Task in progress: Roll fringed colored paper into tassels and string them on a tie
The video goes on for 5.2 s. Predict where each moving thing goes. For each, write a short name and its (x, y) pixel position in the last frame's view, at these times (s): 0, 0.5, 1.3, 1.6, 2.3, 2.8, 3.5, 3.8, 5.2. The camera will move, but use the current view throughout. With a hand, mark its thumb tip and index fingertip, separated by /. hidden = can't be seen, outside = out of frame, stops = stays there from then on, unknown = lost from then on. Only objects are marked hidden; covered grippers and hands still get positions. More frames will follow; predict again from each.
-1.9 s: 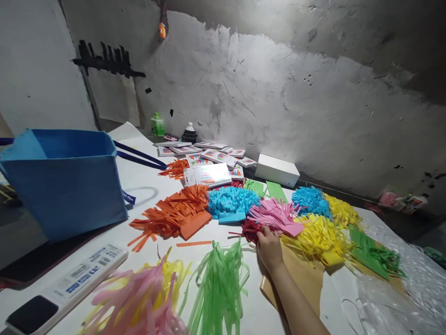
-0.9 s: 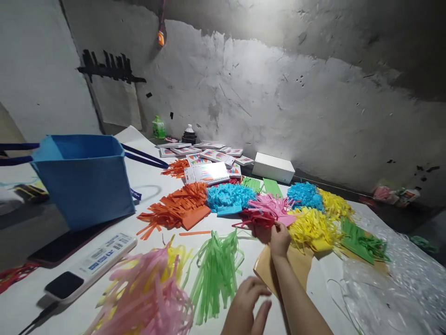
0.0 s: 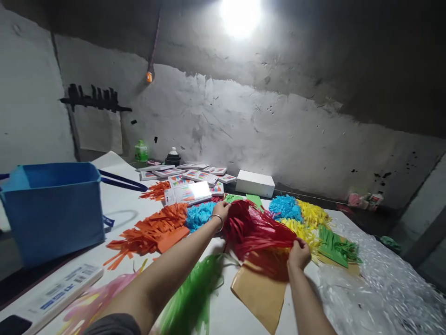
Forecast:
red fringed paper sheet: (259, 234) (299, 274) outside outside outside outside outside outside outside
left hand: (235, 204)/(232, 202) (283, 264)/(279, 238) outside outside outside outside outside outside outside
right hand: (298, 235)/(300, 236) (313, 261)/(313, 246) outside outside outside outside outside outside outside

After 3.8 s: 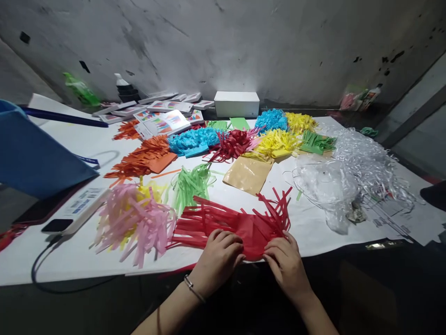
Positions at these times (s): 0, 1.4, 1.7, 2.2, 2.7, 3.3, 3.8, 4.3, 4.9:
left hand: (243, 253)/(245, 250) (238, 246)/(243, 248) (238, 229)/(240, 235) (239, 217)/(238, 222) (240, 218)/(238, 222) (241, 219)/(239, 223) (245, 226)/(246, 219) (240, 234)/(239, 237) (244, 230)/(242, 224)
right hand: (269, 251)/(265, 256) (268, 243)/(261, 243) (269, 233)/(265, 237) (269, 225)/(261, 221) (279, 237)/(279, 235) (316, 233)/(315, 227) (260, 230)/(253, 225) (263, 235)/(257, 236) (255, 232)/(252, 235)

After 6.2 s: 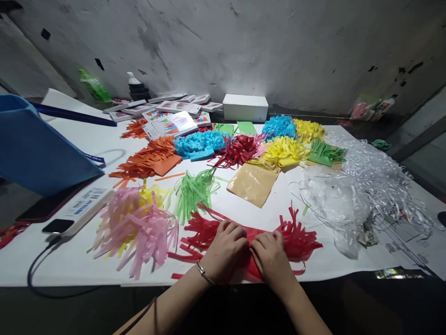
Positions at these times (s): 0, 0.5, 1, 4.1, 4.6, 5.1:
red fringed paper sheet: (249, 244) (254, 246) (253, 241) (322, 293) (280, 302) (253, 298)
left hand: (248, 247)/(247, 249) (244, 241)/(244, 245) (253, 242)/(249, 246) (352, 286)/(333, 270) (292, 292)/(294, 291) (254, 289)/(261, 298)
right hand: (253, 245)/(251, 249) (268, 242)/(265, 245) (259, 247)/(253, 245) (344, 290)/(334, 288) (297, 295)/(287, 297) (262, 297)/(259, 304)

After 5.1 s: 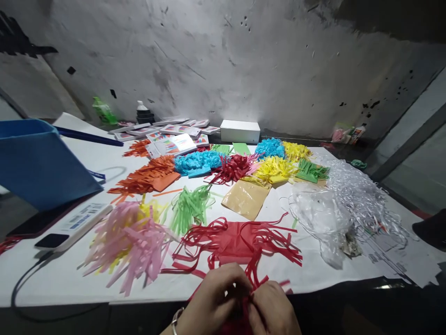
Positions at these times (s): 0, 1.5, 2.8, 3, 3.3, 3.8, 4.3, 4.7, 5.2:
red fringed paper sheet: (244, 309) (169, 213) stops
red fringed paper sheet: (234, 243) (238, 260) (238, 254) (240, 255) (236, 262) (235, 260) (231, 257) stops
left hand: (245, 294)/(251, 302) (220, 275)/(234, 274) (220, 251)/(218, 258) (223, 252)/(222, 258) (227, 270)/(232, 274) (220, 256)/(222, 263) (219, 255)/(219, 260) (228, 267)/(231, 266) (217, 255)/(218, 259)
right hand: (252, 303)/(250, 313) (258, 278)/(244, 269) (306, 260)/(307, 242) (279, 262)/(274, 236) (254, 272)/(240, 261) (248, 251)/(250, 264) (239, 259)/(236, 255) (236, 267)/(231, 269) (248, 250)/(246, 259)

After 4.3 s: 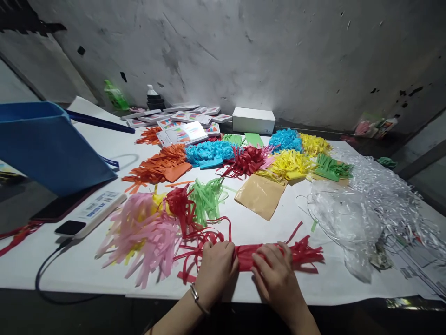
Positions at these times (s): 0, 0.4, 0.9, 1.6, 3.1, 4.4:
red fringed paper sheet: (246, 257) (248, 257) (246, 260) (244, 264) (253, 292) (254, 293)
left hand: (233, 253)/(233, 258) (243, 267)/(246, 266) (231, 253)/(231, 257) (239, 264)/(238, 268) (247, 286)/(245, 296) (242, 290)/(245, 299)
right hand: (255, 260)/(252, 256) (253, 269)/(247, 270) (264, 251)/(262, 260) (253, 264)/(250, 272) (270, 296)/(261, 297) (260, 303)/(255, 294)

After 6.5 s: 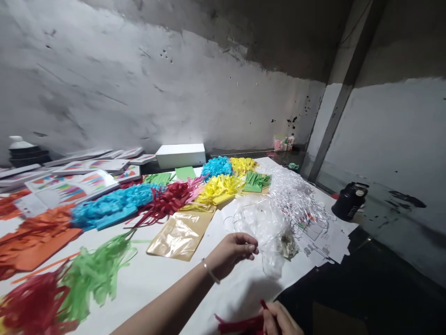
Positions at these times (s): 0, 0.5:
left hand: (259, 247)/(255, 246) (168, 325)/(180, 326)

